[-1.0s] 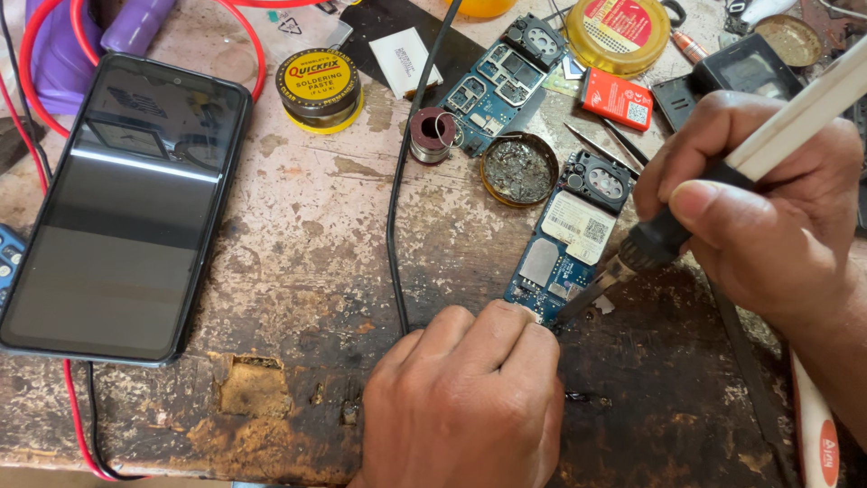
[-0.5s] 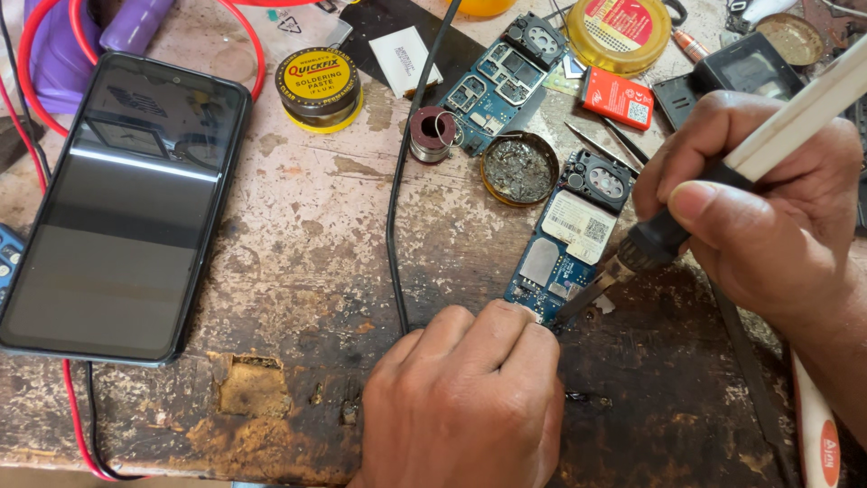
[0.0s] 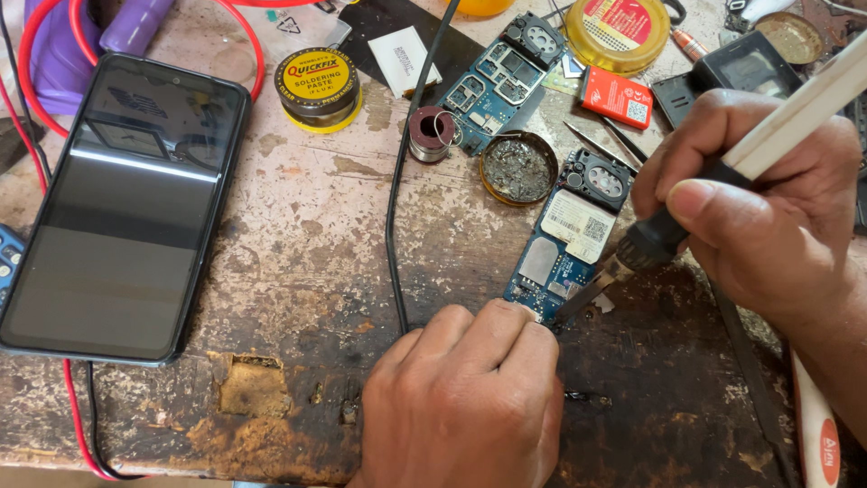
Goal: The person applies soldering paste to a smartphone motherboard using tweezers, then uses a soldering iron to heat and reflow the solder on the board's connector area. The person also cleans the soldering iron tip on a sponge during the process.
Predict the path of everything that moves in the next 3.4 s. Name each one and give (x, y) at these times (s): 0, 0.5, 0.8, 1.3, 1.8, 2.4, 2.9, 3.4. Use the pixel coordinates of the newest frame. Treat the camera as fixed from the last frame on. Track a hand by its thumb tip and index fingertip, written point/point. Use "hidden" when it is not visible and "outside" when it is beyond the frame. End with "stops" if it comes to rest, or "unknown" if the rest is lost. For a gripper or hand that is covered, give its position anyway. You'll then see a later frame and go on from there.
right hand: (685, 198)/(668, 197) (686, 198)/(671, 202) (686, 196)/(667, 197) (691, 197)/(677, 202) (689, 198)/(675, 205) (688, 197)/(675, 202) (690, 200)/(675, 202) (704, 190)/(691, 199)

